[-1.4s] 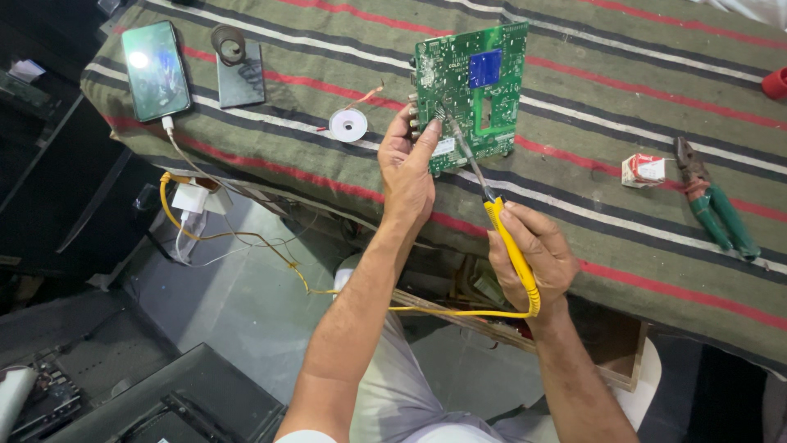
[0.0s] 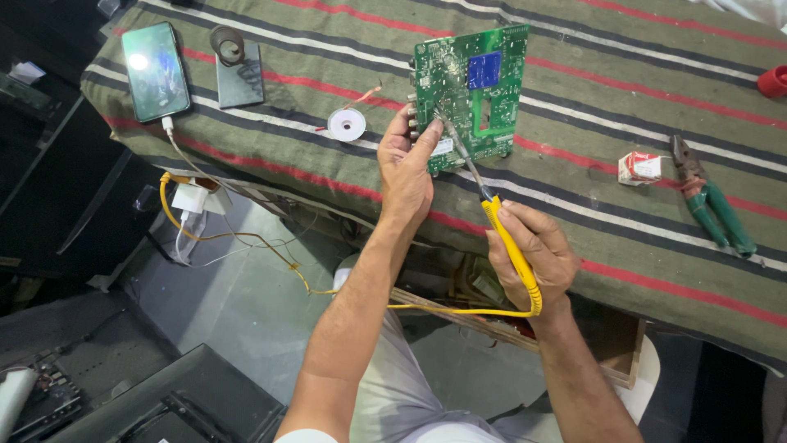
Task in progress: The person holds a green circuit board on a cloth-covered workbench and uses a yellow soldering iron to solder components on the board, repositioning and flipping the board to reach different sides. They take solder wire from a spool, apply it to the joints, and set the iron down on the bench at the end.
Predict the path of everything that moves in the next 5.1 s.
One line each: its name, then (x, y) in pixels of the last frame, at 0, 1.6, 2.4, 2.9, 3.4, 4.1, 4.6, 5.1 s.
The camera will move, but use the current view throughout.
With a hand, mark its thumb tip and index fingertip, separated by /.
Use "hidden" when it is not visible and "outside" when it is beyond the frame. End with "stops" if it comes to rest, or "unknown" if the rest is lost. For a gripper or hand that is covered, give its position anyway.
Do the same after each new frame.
green circuit board: (470, 97) (466, 97) (466, 98) (487, 99) (511, 158) (515, 159) (563, 162) (570, 162)
yellow soldering iron: (500, 224) (505, 225) (500, 225) (626, 173) (613, 162) (619, 170) (667, 186) (677, 186)
left hand: (438, 126)/(430, 102) (436, 126)/(427, 102) (435, 126)/(428, 103) (465, 146)/(454, 116) (504, 223)/(525, 188) (496, 239)/(510, 222) (486, 235)/(494, 217) (375, 144)/(344, 106)
right hand: (491, 232)/(500, 213) (497, 232)/(508, 212) (491, 233)/(500, 216) (649, 203)/(641, 156) (583, 169)/(617, 140) (591, 177)/(623, 153) (631, 185)/(677, 166) (642, 190)/(683, 174)

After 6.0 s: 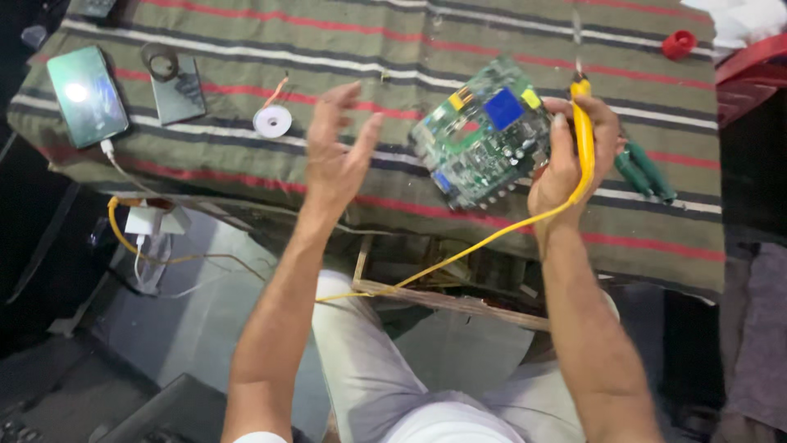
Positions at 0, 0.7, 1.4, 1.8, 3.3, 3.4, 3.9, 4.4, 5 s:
green circuit board: (482, 135) (473, 57) (475, 67) (478, 66) (478, 68) (479, 68) (479, 70) (483, 103) (499, 72)
yellow soldering iron: (583, 113) (577, 28) (557, 55) (557, 54) (560, 51) (560, 52) (565, 51) (574, 43) (602, 42)
left hand: (381, 114)/(362, 80) (432, 40)/(441, 35) (431, 46)/(442, 44) (435, 46)/(446, 42) (430, 45)/(445, 47) (426, 43)/(443, 50) (422, 42)/(443, 54) (450, 65)/(469, 62) (432, 42)/(451, 41)
right hand: (558, 119)/(579, 96) (578, 15)/(565, 6) (530, 61)/(548, 25) (517, 71)/(543, 25) (538, 59)/(552, 32) (539, 58)/(552, 33) (545, 54)/(556, 34) (559, 39)/(547, 30) (569, 44)/(584, 28)

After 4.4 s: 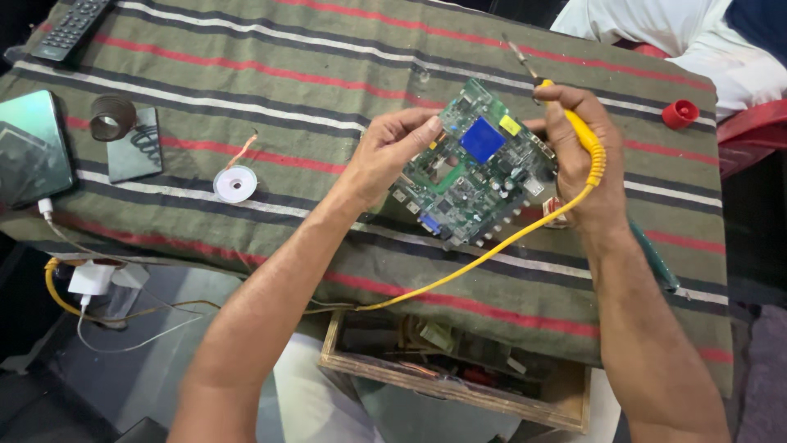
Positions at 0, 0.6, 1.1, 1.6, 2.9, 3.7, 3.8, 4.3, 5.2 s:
green circuit board: (471, 166) (488, 135) (491, 125) (491, 126) (439, 157) (438, 182) (439, 184) stops
yellow soldering iron: (568, 113) (598, 111) (604, 114) (604, 113) (554, 113) (530, 129) (529, 130) (508, 133) (545, 123)
left hand: (435, 127)/(457, 122) (417, 102)/(439, 99) (421, 109)/(439, 95) (419, 105)/(437, 93) (476, 157)/(515, 162) (377, 150)/(401, 145) (382, 158)/(403, 147) (238, 171)/(217, 147) (239, 185)/(230, 167)
right hand: (552, 109)/(540, 96) (563, 109)/(580, 96) (575, 107)/(588, 105) (577, 108)/(590, 106) (505, 136)/(526, 110) (495, 138)/(513, 132) (496, 141)/(511, 134) (477, 153)/(491, 141) (512, 162)/(528, 153)

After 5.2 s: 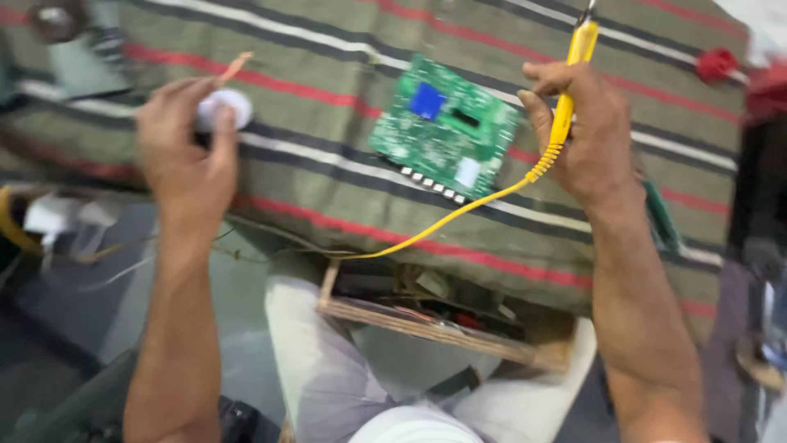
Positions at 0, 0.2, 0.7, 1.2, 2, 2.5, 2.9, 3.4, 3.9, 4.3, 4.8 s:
green circuit board: (445, 129) (445, 129) (445, 129) (445, 129) (445, 129) (450, 99) (451, 86) stops
yellow soldering iron: (575, 64) (635, 110) (600, 137) (523, 95) (519, 96) (507, 114) (562, 87) (583, 116) (572, 123) stops
red and white solder wire spool: (596, 171) (596, 171) (548, 167) (447, 135) (375, 79) (363, 72) stops
left hand: (222, 114)/(211, 91) (217, 120)/(208, 97) (426, 160)/(421, 112) (452, 125)/(463, 98) (404, 97)/(397, 89) (395, 89)/(387, 79) (396, 95)/(391, 84) (396, 95)/(389, 85) (394, 93)/(387, 84) (394, 90)/(388, 82) (396, 87)/(391, 82)
right hand: (531, 107)/(551, 97) (572, 149)/(604, 130) (517, 183)/(564, 158) (466, 134)/(489, 119) (460, 153)/(488, 119) (471, 170)/(486, 131) (516, 132)/(529, 90) (609, 95)/(581, 109) (595, 90)/(563, 116) stops

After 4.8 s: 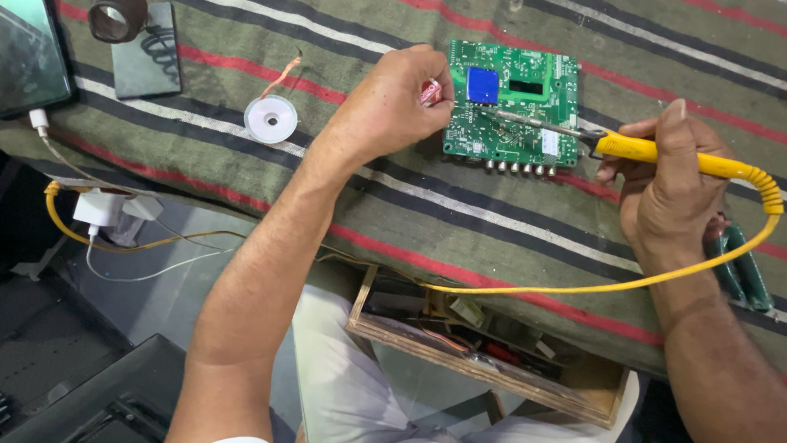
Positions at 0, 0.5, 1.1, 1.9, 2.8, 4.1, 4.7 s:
yellow soldering iron: (642, 150) (639, 157) (640, 158) (624, 184) (620, 188) (633, 185) (629, 184)
right hand: (679, 119)/(631, 145) (664, 127)/(623, 149) (661, 132)/(629, 150) (634, 149)/(610, 157) (631, 153)/(606, 162) (655, 149)/(623, 167) (651, 147)/(617, 167)

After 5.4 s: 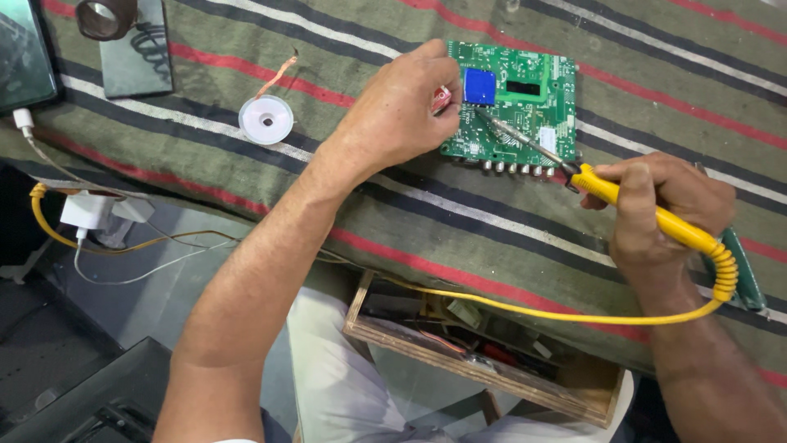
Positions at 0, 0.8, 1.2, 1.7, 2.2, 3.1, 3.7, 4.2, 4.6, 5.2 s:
yellow soldering iron: (615, 196) (602, 202) (608, 201) (607, 199) (609, 198) (617, 195) (617, 198) (619, 194) (621, 189) (628, 186)
red and white solder wire spool: (440, 100) (440, 100) (439, 99) (442, 101) (441, 100) (451, 105) (445, 97) (441, 94) (439, 96) (418, 75)
left hand: (454, 105)/(448, 97) (454, 105)/(449, 97) (452, 104)/(447, 98) (454, 106)/(449, 98) (454, 105)/(448, 98) (462, 108)/(457, 99) (456, 98)/(452, 90) (453, 95)/(448, 88) (453, 97)/(447, 89) (434, 70)/(425, 65)
right hand: (635, 158)/(604, 171) (613, 173)/(593, 181) (624, 169)/(601, 179) (620, 169)/(597, 177) (629, 167)/(603, 176) (644, 160)/(609, 175) (640, 161)/(607, 175) (643, 161)/(607, 174) (648, 157)/(606, 171) (659, 151)/(611, 168)

